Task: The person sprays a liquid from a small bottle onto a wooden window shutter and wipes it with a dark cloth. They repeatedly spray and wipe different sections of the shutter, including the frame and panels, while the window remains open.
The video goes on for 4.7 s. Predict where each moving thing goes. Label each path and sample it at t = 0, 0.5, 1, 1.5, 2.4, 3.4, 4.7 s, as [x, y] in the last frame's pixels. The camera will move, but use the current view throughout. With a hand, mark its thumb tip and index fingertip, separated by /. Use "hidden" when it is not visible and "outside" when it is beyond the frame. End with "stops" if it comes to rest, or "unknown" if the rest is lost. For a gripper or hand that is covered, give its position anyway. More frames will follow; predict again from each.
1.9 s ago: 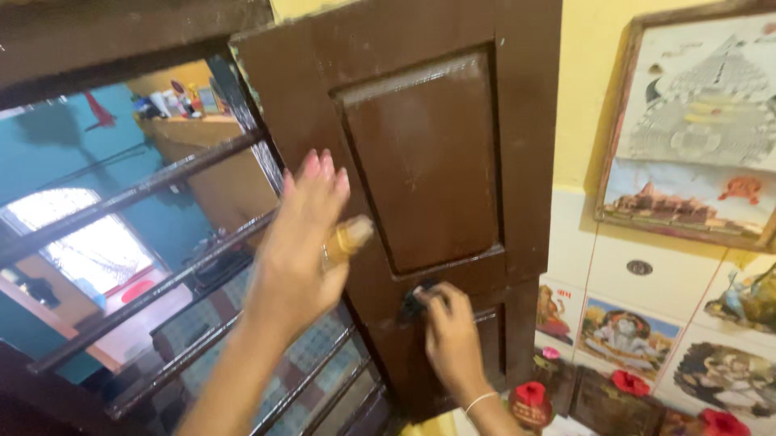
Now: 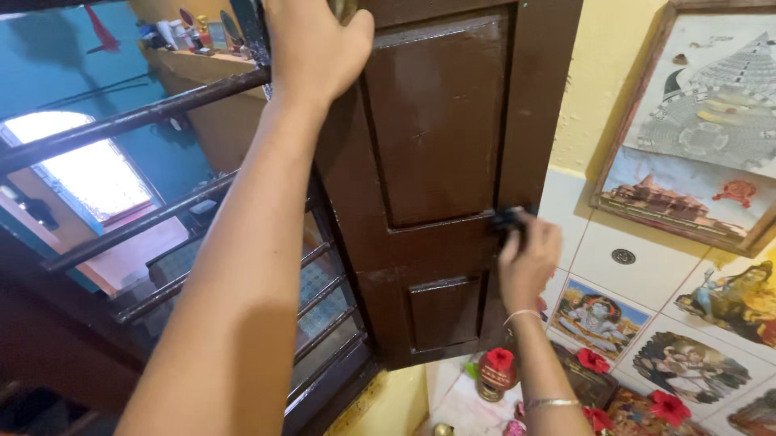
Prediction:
dark cloth: [508, 223] [463, 222] [434, 243] [475, 214] [526, 174] outside outside
brown wooden window shutter: hidden [444, 123] [449, 119] [453, 115] [452, 120] [447, 124] [462, 138]
right hand: [516, 232]/[520, 217] [475, 242]/[466, 216] [451, 256]/[437, 234] [479, 228]/[484, 206] [558, 182]/[526, 174] [582, 10]/outside outside

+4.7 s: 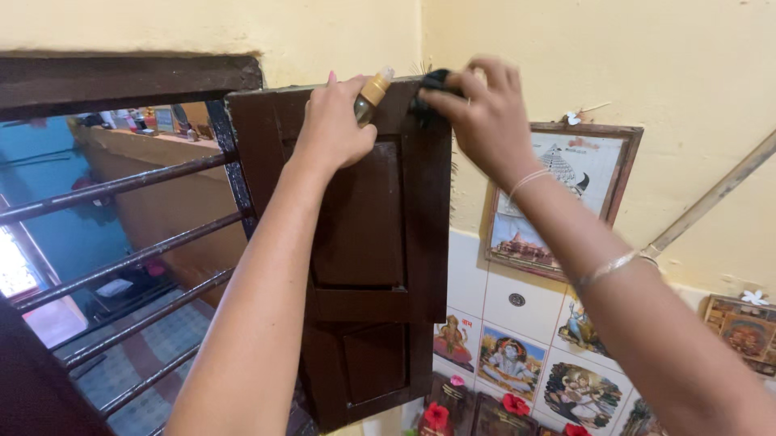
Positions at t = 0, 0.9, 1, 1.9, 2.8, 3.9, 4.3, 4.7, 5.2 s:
small spray bottle with gold cap: [370, 97] [370, 90] [374, 89] [356, 87] [249, 92] [245, 101] [217, 102] [209, 104] [202, 134]
dark cloth: [432, 96] [424, 252] [427, 324] [416, 288] [347, 107] [418, 60] [314, 76] [361, 64] [358, 83]
brown wooden window shutter: [354, 212] [347, 211] [355, 210] [344, 220] [337, 192] [347, 193] [333, 196] [319, 196] [318, 225]
left hand: [363, 124]/[370, 73] [359, 124]/[370, 81] [361, 126]/[372, 88] [339, 125]/[349, 112] [232, 124]/[244, 83] [242, 132]/[240, 81] [220, 136]/[209, 78] [209, 136]/[208, 83] [215, 160]/[203, 98]
right hand: [447, 103]/[426, 101] [440, 275]/[439, 264] [457, 353]/[455, 343] [437, 311]/[412, 283] [360, 113]/[348, 94] [418, 73]/[421, 58] [335, 89]/[308, 73] [374, 73]/[358, 56] [368, 103]/[350, 77]

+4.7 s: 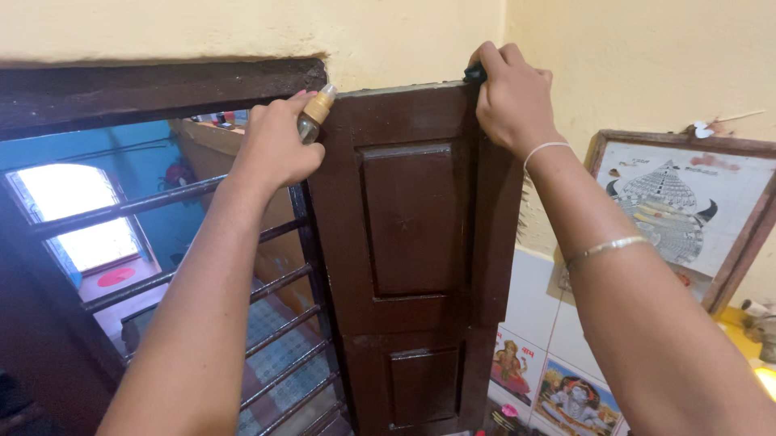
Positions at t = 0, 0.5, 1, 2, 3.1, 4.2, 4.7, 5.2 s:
small spray bottle with gold cap: [314, 114] [303, 144] [348, 235] [390, 221] [367, 233] [335, 228] [343, 108] [355, 101]
dark cloth: [478, 74] [480, 97] [507, 96] [424, 296] [441, 290] [395, 238] [373, 158] [483, 145]
brown wooden window shutter: [411, 219] [408, 255] [424, 250] [431, 231] [460, 220] [447, 221] [431, 229] [428, 213]
left hand: [309, 147]/[316, 92] [312, 172]/[309, 108] [378, 236]/[344, 203] [407, 222]/[390, 185] [388, 231]/[367, 190] [350, 234]/[336, 208] [350, 136]/[352, 89] [364, 122]/[362, 85]
right hand: [492, 85]/[476, 65] [488, 121]/[470, 90] [525, 117]/[496, 88] [441, 323]/[417, 299] [467, 303]/[446, 293] [415, 266]/[393, 249] [382, 178]/[364, 142] [492, 157]/[488, 145]

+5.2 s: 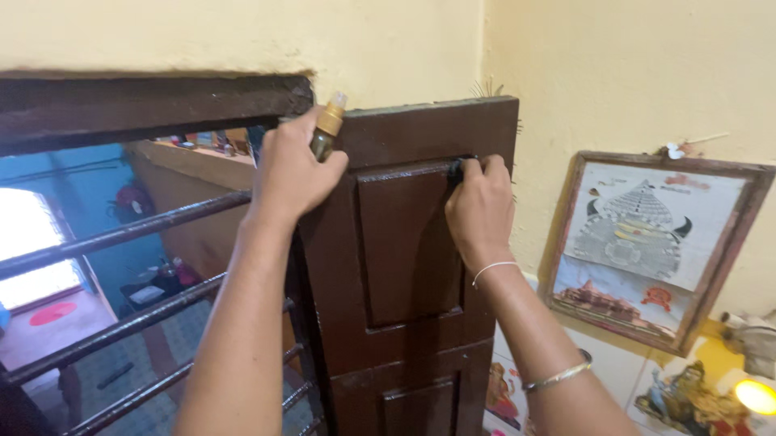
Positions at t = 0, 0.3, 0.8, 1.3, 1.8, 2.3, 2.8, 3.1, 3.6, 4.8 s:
dark cloth: [461, 170] [450, 163] [412, 171] [372, 182] [359, 182] [352, 292] [360, 212] [370, 194] [353, 193] [366, 185]
left hand: [337, 151]/[334, 112] [338, 157]/[331, 110] [339, 161]/[333, 109] [344, 160]/[338, 127] [335, 163]/[329, 124] [331, 163]/[323, 120] [327, 165]/[324, 130] [334, 164]/[327, 120] [338, 163]/[334, 116] [344, 160]/[326, 127]
right hand: [471, 182]/[465, 169] [465, 174]/[457, 154] [416, 184]/[412, 173] [382, 198]/[374, 188] [352, 212]/[334, 191] [362, 323]/[341, 315] [381, 223]/[339, 201] [370, 216]/[350, 196] [357, 226]/[345, 208] [369, 190]/[368, 179]

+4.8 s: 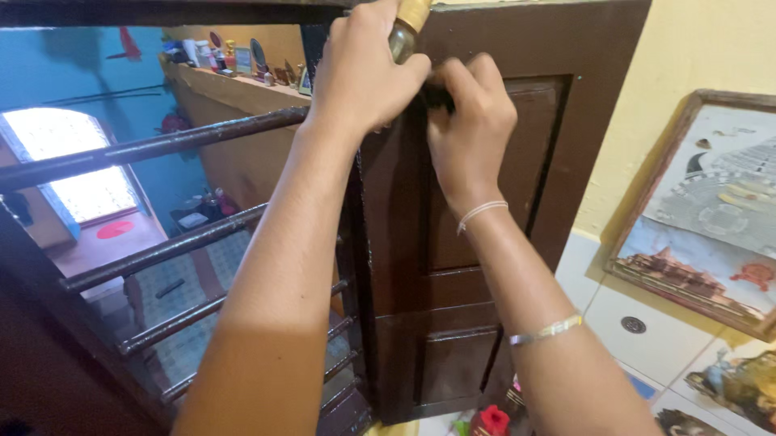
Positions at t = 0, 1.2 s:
small spray bottle with gold cap: [407, 27] [402, 64]
dark cloth: [439, 93] [419, 126]
left hand: [417, 62]/[398, 21] [404, 98]/[408, 7]
right hand: [440, 100]/[442, 84] [428, 151]/[421, 127]

